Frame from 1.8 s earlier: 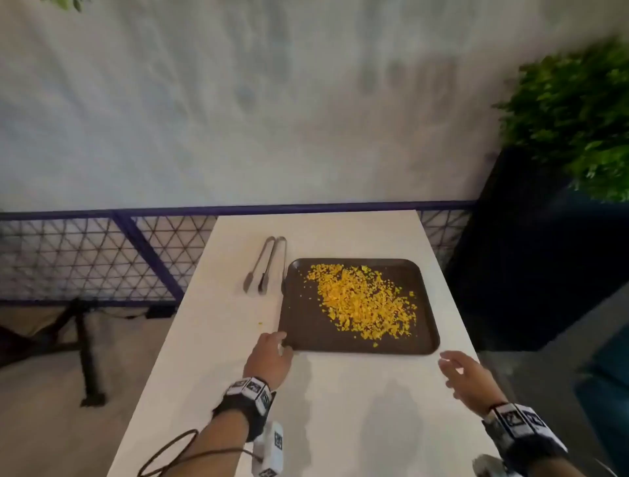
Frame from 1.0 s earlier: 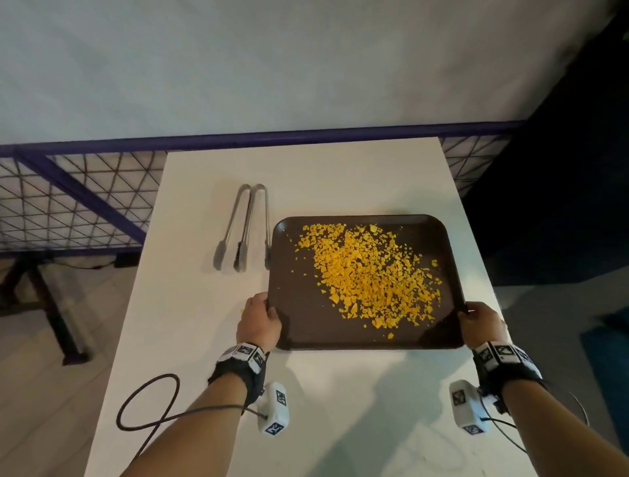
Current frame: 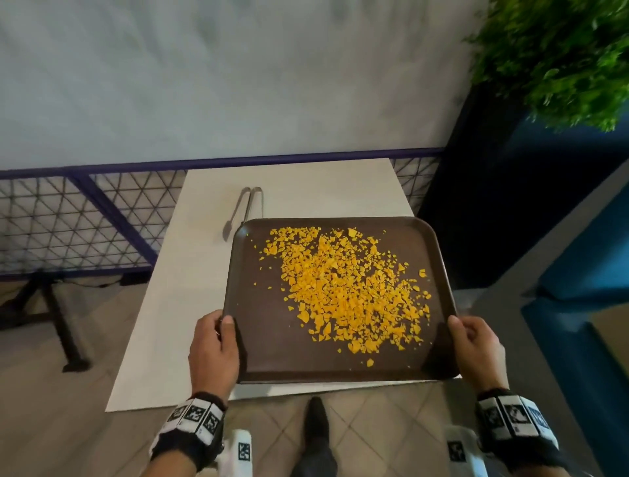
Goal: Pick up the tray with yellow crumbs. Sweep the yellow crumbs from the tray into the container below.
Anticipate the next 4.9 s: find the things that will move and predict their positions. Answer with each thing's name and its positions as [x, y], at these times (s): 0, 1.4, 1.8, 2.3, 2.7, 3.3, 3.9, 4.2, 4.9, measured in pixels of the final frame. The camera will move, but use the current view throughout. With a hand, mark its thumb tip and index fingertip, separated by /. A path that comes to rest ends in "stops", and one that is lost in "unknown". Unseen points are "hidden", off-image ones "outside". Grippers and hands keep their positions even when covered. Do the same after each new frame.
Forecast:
brown plastic tray: [339, 296] outside outside outside outside [260, 466] [246, 466] stops
pile of yellow crumbs: [348, 289] outside outside outside [252, 474] [260, 457] [241, 465] stops
left hand: [226, 319]/[226, 315] outside outside outside outside/[166, 470] outside outside outside outside
right hand: [453, 317]/[451, 322] outside outside outside/[311, 476] [319, 475]/[313, 473] [314, 472]/[306, 471] [300, 471]/[295, 471] stops

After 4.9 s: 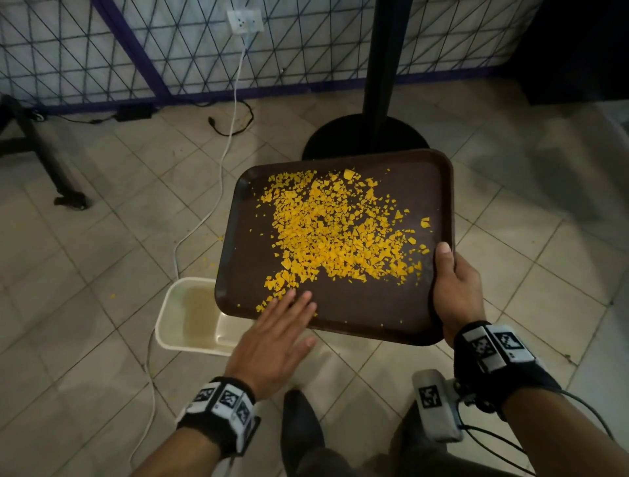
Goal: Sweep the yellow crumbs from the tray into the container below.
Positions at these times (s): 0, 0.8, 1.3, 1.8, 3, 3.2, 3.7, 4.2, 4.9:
brown plastic tray: [337, 244] [334, 245] [329, 251] [327, 253] [324, 265] stops
pile of yellow crumbs: [331, 231] [320, 225] [308, 238] [308, 241] [298, 241] [295, 251] [302, 233] [296, 244] [287, 246]
left hand: [312, 335]/[311, 302] [331, 310]/[320, 272] [401, 339]/[394, 292] [407, 300]/[401, 260] [335, 307]/[321, 270] [390, 281]/[388, 243] [340, 287]/[328, 253] [382, 265]/[367, 227] [383, 241]/[368, 205]
right hand: [445, 244]/[422, 257] [447, 244]/[421, 260] [441, 245]/[415, 259] [438, 247]/[414, 256] [429, 253]/[408, 258] [426, 255]/[406, 259] [437, 253]/[416, 258] [435, 255]/[416, 257] [430, 257]/[412, 260]

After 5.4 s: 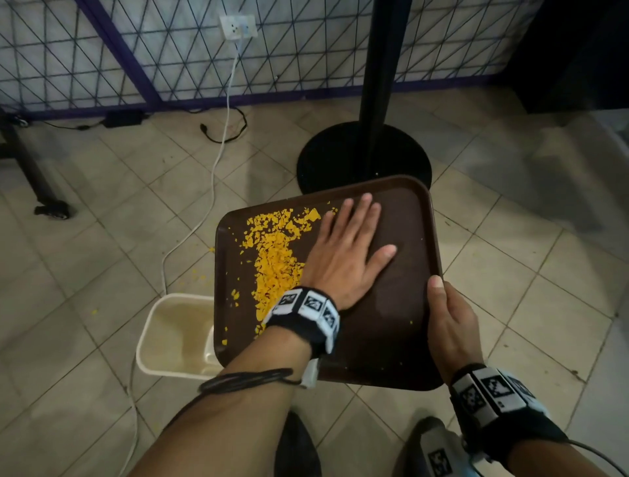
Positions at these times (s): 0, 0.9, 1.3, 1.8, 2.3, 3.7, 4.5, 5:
pile of yellow crumbs: [274, 262] [283, 307] [281, 309] [281, 306] [283, 306] [260, 283] [284, 323] [280, 319]
left hand: [387, 247]/[372, 207] [301, 241]/[288, 215] [261, 256]/[245, 235] [249, 266]/[233, 251] [259, 243]/[239, 228] [351, 260]/[329, 223] [272, 273]/[248, 251] [254, 262]/[230, 245]

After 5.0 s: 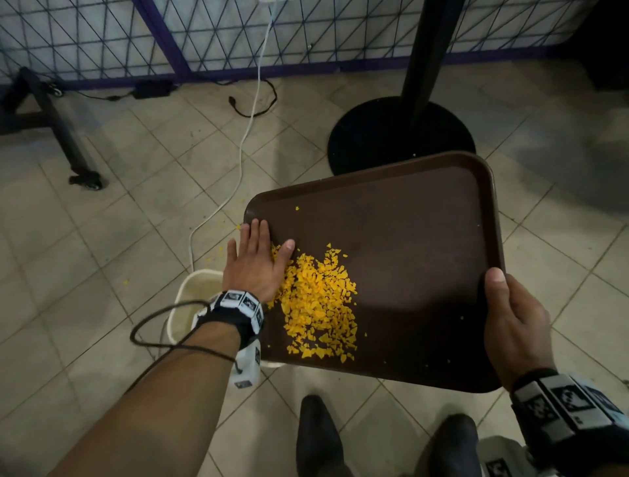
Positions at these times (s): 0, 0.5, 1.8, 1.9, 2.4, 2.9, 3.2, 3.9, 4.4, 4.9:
pile of yellow crumbs: [316, 304] [320, 306] [298, 294] [288, 289] [303, 305] [289, 295] [297, 306] [287, 303] [285, 293] [285, 298]
left hand: [289, 242]/[263, 223] [333, 225]/[307, 198] [424, 312]/[402, 262] [386, 317]/[364, 270] [476, 372]/[467, 304] [389, 357]/[370, 303] [425, 400]/[417, 339] [446, 417]/[450, 361] [305, 390]/[309, 347] [332, 393]/[336, 353]
right hand: [496, 270]/[473, 278] [497, 269]/[473, 282] [503, 269]/[470, 283] [503, 269]/[471, 282] [514, 266]/[474, 281] [513, 265]/[474, 282] [513, 268]/[478, 280] stops

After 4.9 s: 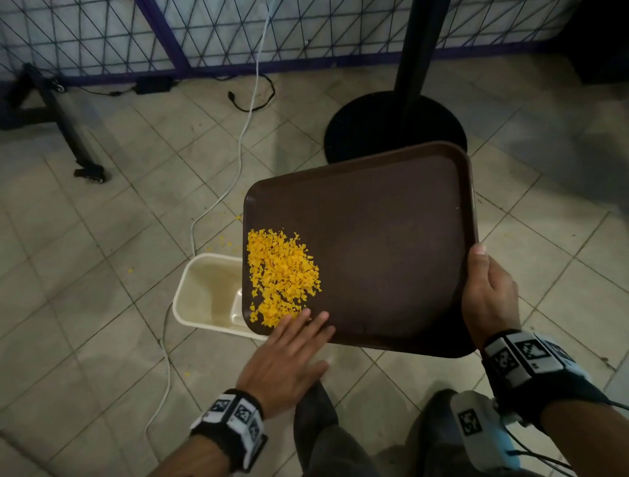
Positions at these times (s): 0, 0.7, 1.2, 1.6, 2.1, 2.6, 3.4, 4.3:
pile of yellow crumbs: [281, 274] [288, 279] [284, 282] [289, 277] [291, 280] [297, 286] stops
left hand: [325, 362]/[329, 327] [282, 247]/[265, 225] [278, 243]/[259, 222] [281, 288]/[262, 263] [285, 257]/[264, 236] [298, 245]/[278, 222] [292, 268]/[270, 247] [287, 254]/[265, 235]
right hand: [482, 244]/[454, 257] [470, 244]/[450, 260] stops

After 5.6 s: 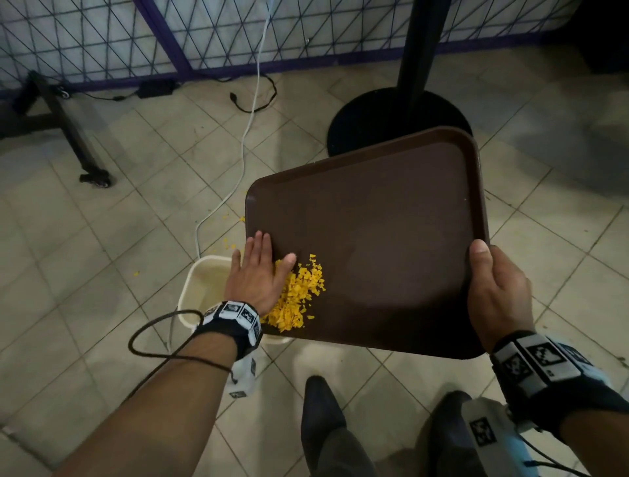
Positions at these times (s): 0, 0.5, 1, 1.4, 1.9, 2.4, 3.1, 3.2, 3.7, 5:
pile of yellow crumbs: [298, 294] [300, 290] [292, 293] [295, 304] [298, 303] [296, 299] [292, 302] [296, 303] [298, 297] [259, 307]
left hand: [289, 256]/[265, 236] [295, 270]/[272, 242] [307, 308]/[287, 275] [287, 272]/[272, 247] [293, 291]/[275, 262] [294, 303]/[278, 274] [280, 291]/[261, 267] [288, 275]/[266, 248] [300, 297]/[279, 268] [332, 327]/[315, 285]

